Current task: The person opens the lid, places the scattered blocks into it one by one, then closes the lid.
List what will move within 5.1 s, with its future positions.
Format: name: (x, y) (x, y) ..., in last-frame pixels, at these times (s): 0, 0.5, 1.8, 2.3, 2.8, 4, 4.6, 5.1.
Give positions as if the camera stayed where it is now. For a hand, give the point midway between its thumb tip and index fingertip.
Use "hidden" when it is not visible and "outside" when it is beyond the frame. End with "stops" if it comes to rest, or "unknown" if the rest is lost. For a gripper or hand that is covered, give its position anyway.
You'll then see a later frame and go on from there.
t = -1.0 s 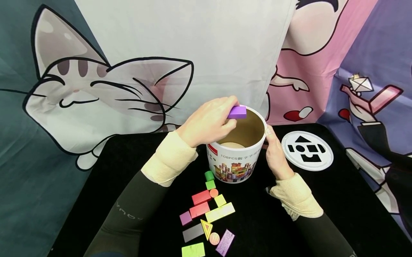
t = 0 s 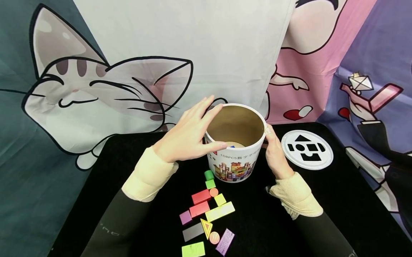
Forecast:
red rectangular block: (201, 196) (201, 196) (201, 196) (202, 195) (202, 193) (191, 127) (209, 116) (229, 116)
left hand: (223, 125) (203, 147) (206, 190) (202, 197) (199, 196) (188, 129) (207, 116) (226, 116)

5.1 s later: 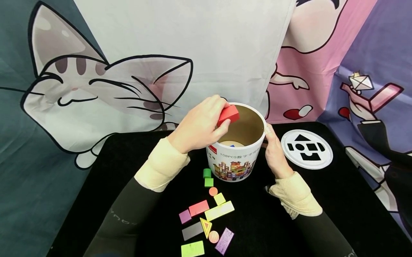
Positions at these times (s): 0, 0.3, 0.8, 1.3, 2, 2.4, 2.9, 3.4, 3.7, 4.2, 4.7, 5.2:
magenta cube block: (185, 216) (185, 216) (185, 216) (185, 216) (185, 216) (185, 216) (185, 216) (184, 213) (184, 212) (183, 211) (182, 206) (186, 187)
left hand: (226, 115) (230, 116) (238, 118) (223, 127) (201, 168) (193, 194) (190, 210) (186, 218) (186, 217) (185, 216) (184, 209) (189, 190)

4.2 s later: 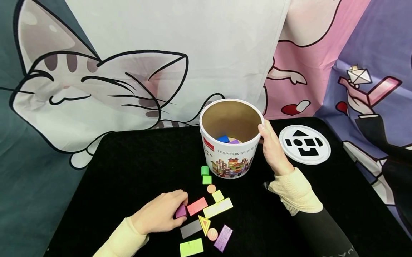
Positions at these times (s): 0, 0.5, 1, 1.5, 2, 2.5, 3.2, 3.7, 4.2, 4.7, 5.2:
magenta cube block: (180, 211) (179, 206) (182, 187) (192, 147) (208, 121) (225, 116) (227, 116) hidden hidden hidden hidden
left hand: (183, 215) (182, 208) (186, 188) (198, 146) (215, 119) (230, 113) (232, 114) (235, 118) (225, 135) (206, 157) (205, 179)

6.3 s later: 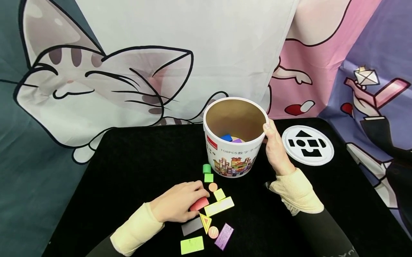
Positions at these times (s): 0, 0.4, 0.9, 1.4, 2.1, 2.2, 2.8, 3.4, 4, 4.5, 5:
red rectangular block: (200, 203) (200, 203) (200, 203) (200, 203) (199, 200) (198, 199) (192, 184) (195, 154) (210, 125) (227, 118) hidden
left hand: (202, 206) (202, 205) (202, 205) (202, 205) (201, 202) (201, 201) (195, 183) (197, 151) (212, 121) (229, 114) (235, 120)

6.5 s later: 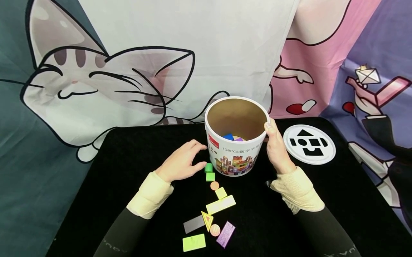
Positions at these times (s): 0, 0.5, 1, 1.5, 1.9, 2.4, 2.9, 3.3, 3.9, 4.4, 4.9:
green cylinder block: (209, 167) (209, 167) (209, 167) (209, 168) (208, 167) (209, 167) (209, 167) (208, 166) (200, 143) (201, 112) (224, 114)
left hand: (206, 156) (208, 167) (208, 170) (208, 170) (208, 170) (208, 170) (208, 169) (207, 169) (199, 143) (202, 112) (225, 112)

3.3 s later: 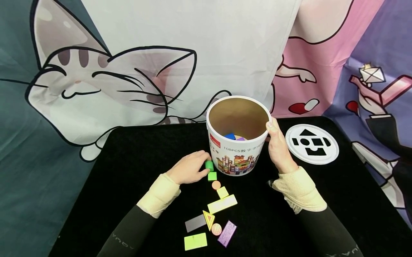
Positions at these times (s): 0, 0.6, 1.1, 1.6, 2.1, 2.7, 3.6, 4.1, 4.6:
green cylinder block: (209, 166) (201, 143) (203, 112) (225, 113) (236, 116) (236, 124) (238, 135) stops
left hand: (208, 168) (200, 143) (203, 112) (226, 112) (236, 114) (243, 116) (206, 128) (205, 147) (209, 166)

